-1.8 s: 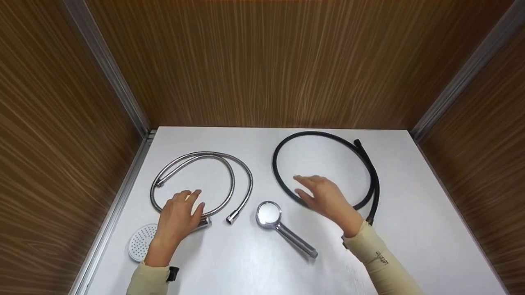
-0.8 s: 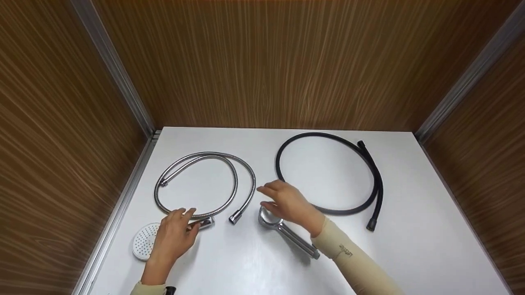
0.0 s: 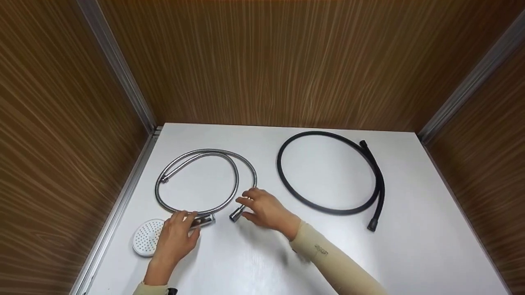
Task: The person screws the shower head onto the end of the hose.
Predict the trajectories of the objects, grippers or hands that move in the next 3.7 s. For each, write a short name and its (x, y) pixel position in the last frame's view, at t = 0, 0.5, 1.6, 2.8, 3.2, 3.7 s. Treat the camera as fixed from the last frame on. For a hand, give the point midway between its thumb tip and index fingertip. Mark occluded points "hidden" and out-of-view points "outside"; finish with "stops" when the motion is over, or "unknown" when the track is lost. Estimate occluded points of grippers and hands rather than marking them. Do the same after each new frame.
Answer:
right hand: (244, 205) (240, 207) (237, 212) (237, 213) (233, 213) (228, 212)

